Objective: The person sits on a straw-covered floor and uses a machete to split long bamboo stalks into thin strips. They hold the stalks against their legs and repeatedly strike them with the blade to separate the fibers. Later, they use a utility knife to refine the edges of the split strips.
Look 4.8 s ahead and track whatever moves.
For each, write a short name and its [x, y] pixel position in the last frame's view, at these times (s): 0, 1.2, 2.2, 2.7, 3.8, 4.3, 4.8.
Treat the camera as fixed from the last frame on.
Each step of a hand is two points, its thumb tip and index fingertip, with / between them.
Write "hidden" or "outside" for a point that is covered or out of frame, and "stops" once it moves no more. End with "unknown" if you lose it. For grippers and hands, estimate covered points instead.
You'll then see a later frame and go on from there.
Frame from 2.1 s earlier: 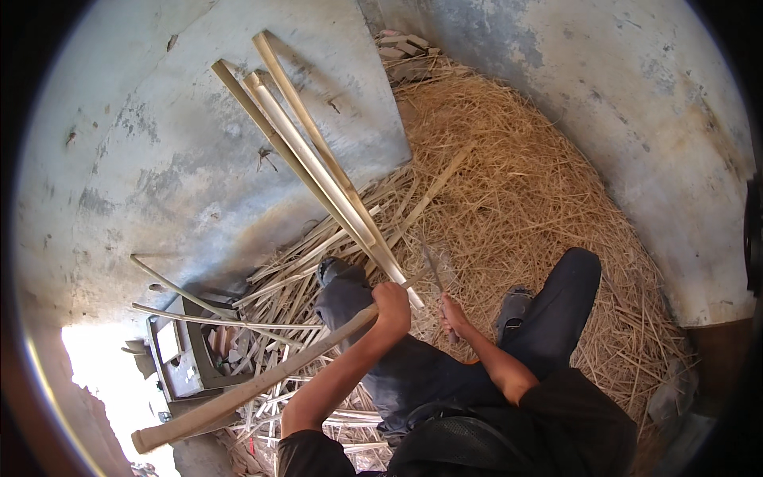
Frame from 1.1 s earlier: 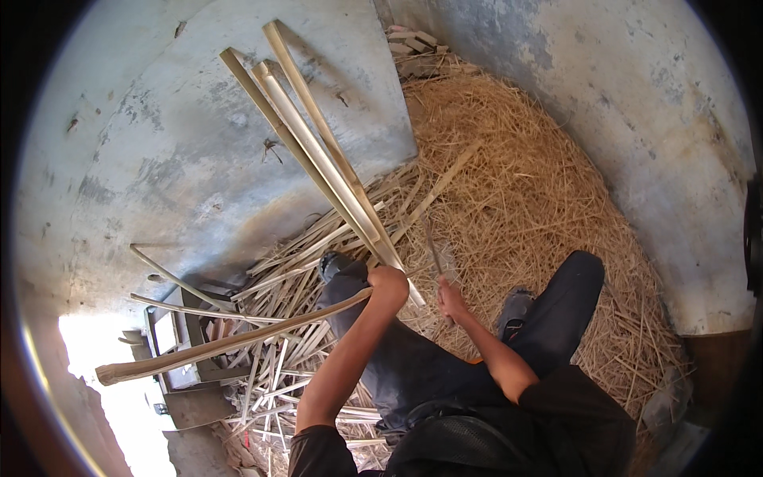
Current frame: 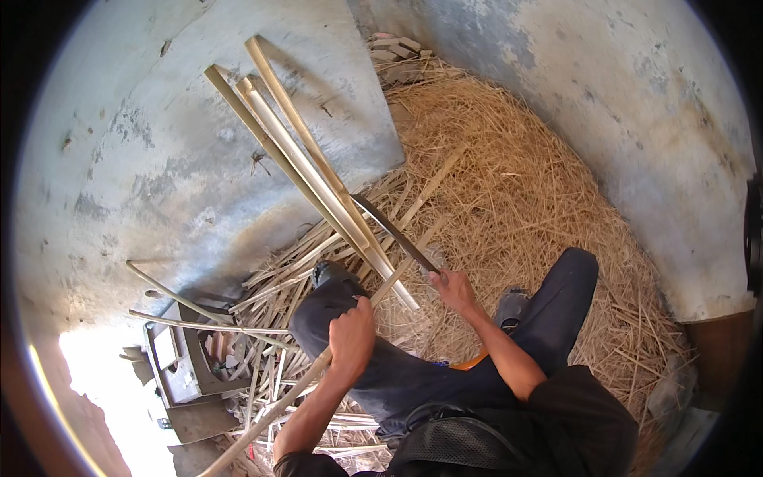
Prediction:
long split bamboo strip: [346, 332] [346, 343] [325, 321] [335, 323] [342, 325] [344, 330] [349, 328]
machete: [405, 244] [471, 175] [447, 260] [427, 274] [412, 249] [428, 265] [433, 266]
left hand: [365, 314]/[362, 312] [336, 385]/[338, 396] [370, 297]/[365, 297] [386, 292]/[384, 291] [388, 294]/[386, 293] [393, 296]/[390, 296] [397, 297]/[395, 295]
right hand: [429, 274]/[439, 281] [492, 227]/[494, 242] [448, 276]/[441, 292] [433, 284]/[430, 305] [424, 275]/[427, 297] [437, 284]/[436, 306] [441, 283]/[440, 299]

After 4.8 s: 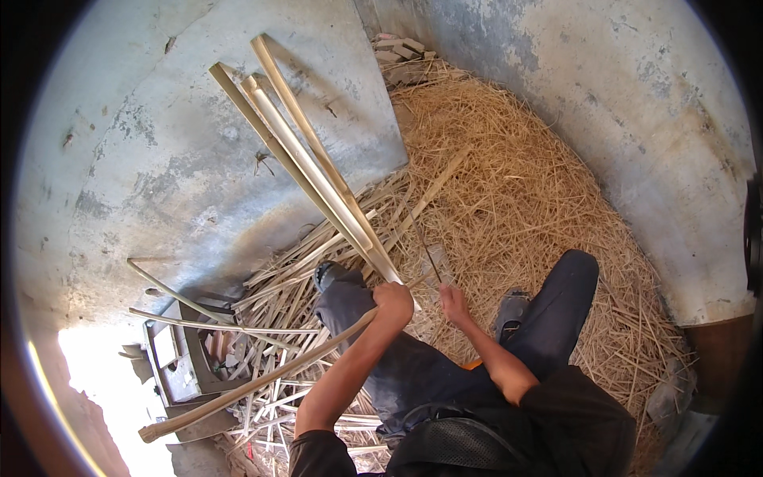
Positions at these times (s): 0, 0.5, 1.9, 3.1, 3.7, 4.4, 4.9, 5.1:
long split bamboo strip: [352, 329] [350, 329] [361, 344] [358, 326] [320, 324] [286, 325] [319, 318] [324, 311]
machete: [435, 268] [436, 267] [401, 199] [423, 244] [439, 279] [438, 286] stops
left hand: [400, 299]/[397, 296] [399, 299]/[396, 298] [357, 377]/[350, 377] [359, 372]/[372, 378] [329, 374]/[343, 378] [308, 377]/[324, 379] [324, 369]/[341, 373] [328, 364]/[346, 369]
right hand: [443, 285]/[442, 301] [444, 285]/[446, 305] [465, 220]/[479, 218] [444, 248]/[455, 258] [462, 303]/[465, 290] [447, 356]/[446, 351] [465, 370]/[465, 361] [461, 368]/[462, 360]

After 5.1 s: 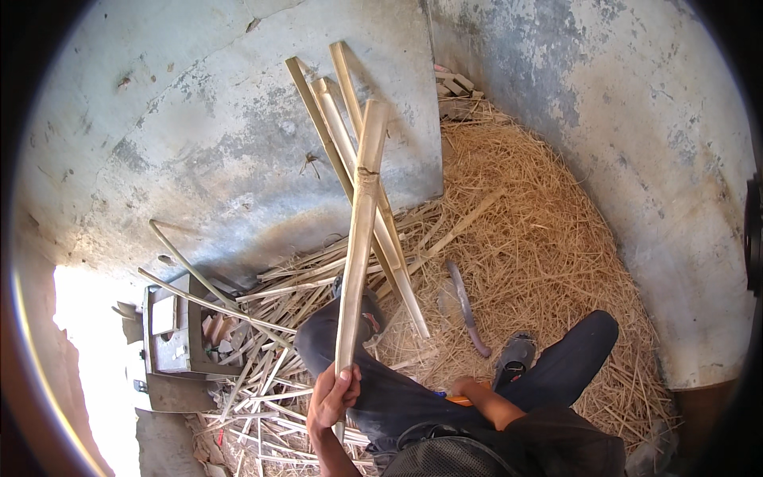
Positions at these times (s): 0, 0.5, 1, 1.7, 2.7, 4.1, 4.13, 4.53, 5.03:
long split bamboo strip: [349, 316] [333, 316] [317, 321] [311, 333] [287, 341] [288, 342] [290, 342] [320, 332] [367, 312]
machete: [466, 308] [466, 308] [466, 308] [467, 320] [496, 267] [488, 278] stops
blue utility knife: [439, 394] [439, 394] [439, 394] [439, 394] [439, 394] [424, 387] [425, 387] [422, 376] [475, 203]
left hand: [344, 368]/[358, 376] [334, 370]/[349, 376] [327, 368]/[342, 373] [320, 377]/[335, 384] [302, 383]/[317, 387] [302, 384]/[320, 390] [304, 384]/[322, 390] [326, 373]/[344, 382] [357, 354]/[368, 364]
right hand: [454, 401]/[456, 393] [450, 408]/[455, 409] [459, 372]/[462, 375] [474, 360]/[480, 351] [509, 260]/[523, 245] [430, 399]/[436, 393] [431, 398]/[436, 393] [433, 383]/[430, 378] [473, 224]/[480, 222]

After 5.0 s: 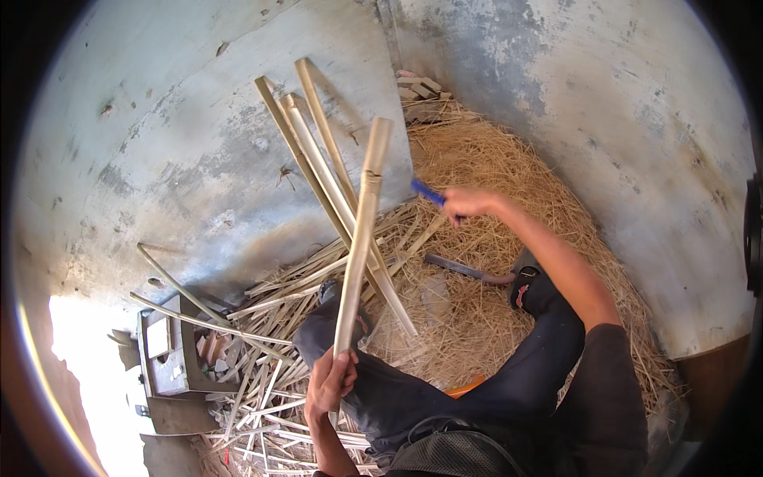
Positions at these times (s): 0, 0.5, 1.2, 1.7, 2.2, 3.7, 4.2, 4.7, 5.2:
long split bamboo strip: [348, 310] [407, 326] [409, 310] [423, 308] [429, 309] [421, 347] [412, 320] [419, 315] [419, 315]
blue utility knife: [432, 194] [519, 136] [540, 155] [509, 232] [470, 281] [546, 161] [464, 275] [452, 287] [454, 279]
left hand: [342, 351]/[355, 360] [393, 363]/[398, 370] [414, 292]/[427, 313] [436, 313]/[430, 311] [440, 305]/[433, 305] [424, 351]/[423, 352] [414, 321]/[416, 330] [427, 320]/[417, 322] [425, 321]/[416, 323]
right hand: [444, 219]/[451, 216] [490, 161]/[467, 161] [548, 154]/[497, 166] [513, 252]/[505, 223] [469, 292]/[474, 266] [540, 167]/[546, 180] [457, 288]/[463, 267] [448, 301]/[457, 279] [457, 280]/[471, 263]

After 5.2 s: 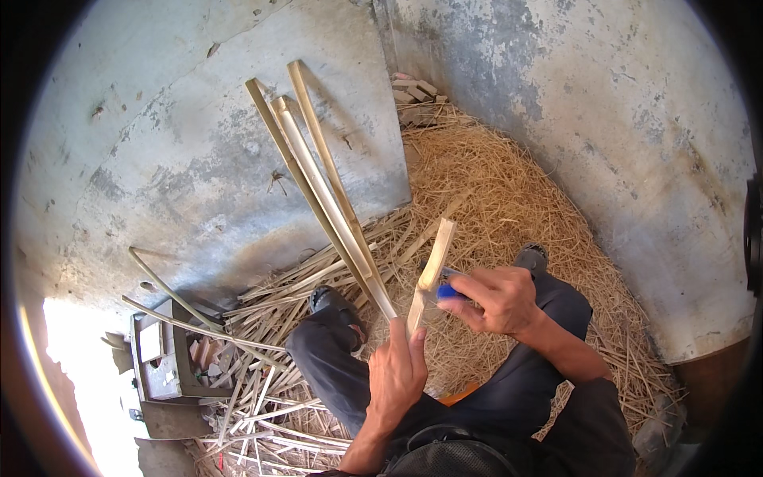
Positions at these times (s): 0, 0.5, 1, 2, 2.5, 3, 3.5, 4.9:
long split bamboo strip: [411, 327] [403, 334] [415, 334] [418, 339] [414, 351] [400, 355] [412, 339] [413, 338]
blue utility knife: [448, 292] [460, 289] [446, 297] [447, 301] [456, 283] [474, 269] [439, 307] [441, 307]
left hand: [418, 333]/[409, 334] [402, 337]/[407, 350] [416, 336]/[421, 344] [412, 342]/[424, 365] [407, 353]/[415, 379] [390, 358]/[408, 380] [409, 344]/[420, 356] [416, 345]/[413, 348]
right hand: [451, 291]/[466, 274] [449, 302]/[458, 280] [441, 311]/[456, 289] [442, 316]/[453, 291] [449, 297]/[462, 277] [461, 281]/[468, 264] [439, 320]/[444, 298] [435, 321]/[445, 298]

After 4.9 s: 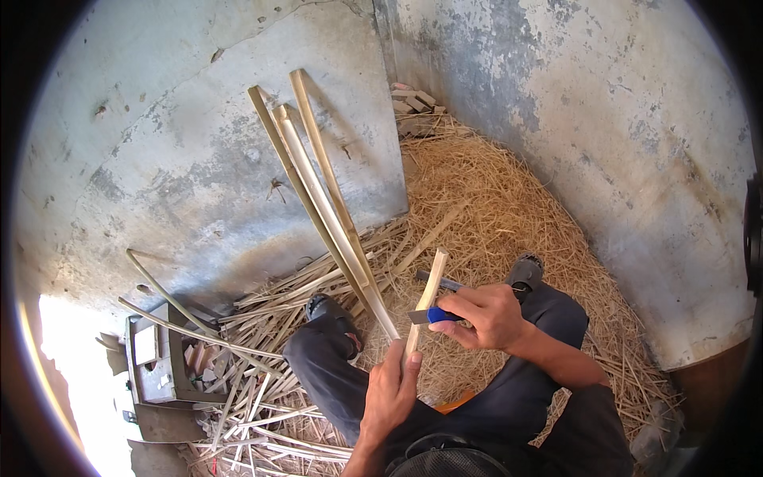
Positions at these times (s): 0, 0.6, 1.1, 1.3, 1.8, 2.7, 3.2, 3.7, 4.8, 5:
long split bamboo strip: [411, 346] [411, 343] [408, 346] [408, 345] [418, 366] [412, 348] [398, 356] [407, 349] [410, 354] [411, 348]
blue utility knife: [440, 315] [450, 295] [451, 312] [442, 319] [505, 241] [460, 278] [465, 320] [457, 293] [442, 315] [440, 315]
left hand: [415, 352]/[411, 356] [418, 351]/[411, 352] [417, 355]/[410, 356] [421, 351]/[409, 351] [422, 371]/[413, 376] [420, 357]/[412, 355] [388, 356]/[411, 382] [399, 349]/[414, 374] [406, 359]/[414, 375] [414, 354]/[416, 361]
right hand: [434, 328]/[444, 306] [444, 309]/[454, 292] [447, 324]/[456, 303] [437, 333]/[448, 311] [487, 252]/[495, 243] [450, 290]/[461, 275] [461, 320]/[466, 309] [450, 302]/[457, 286] [437, 328]/[446, 310] [436, 330]/[444, 310]

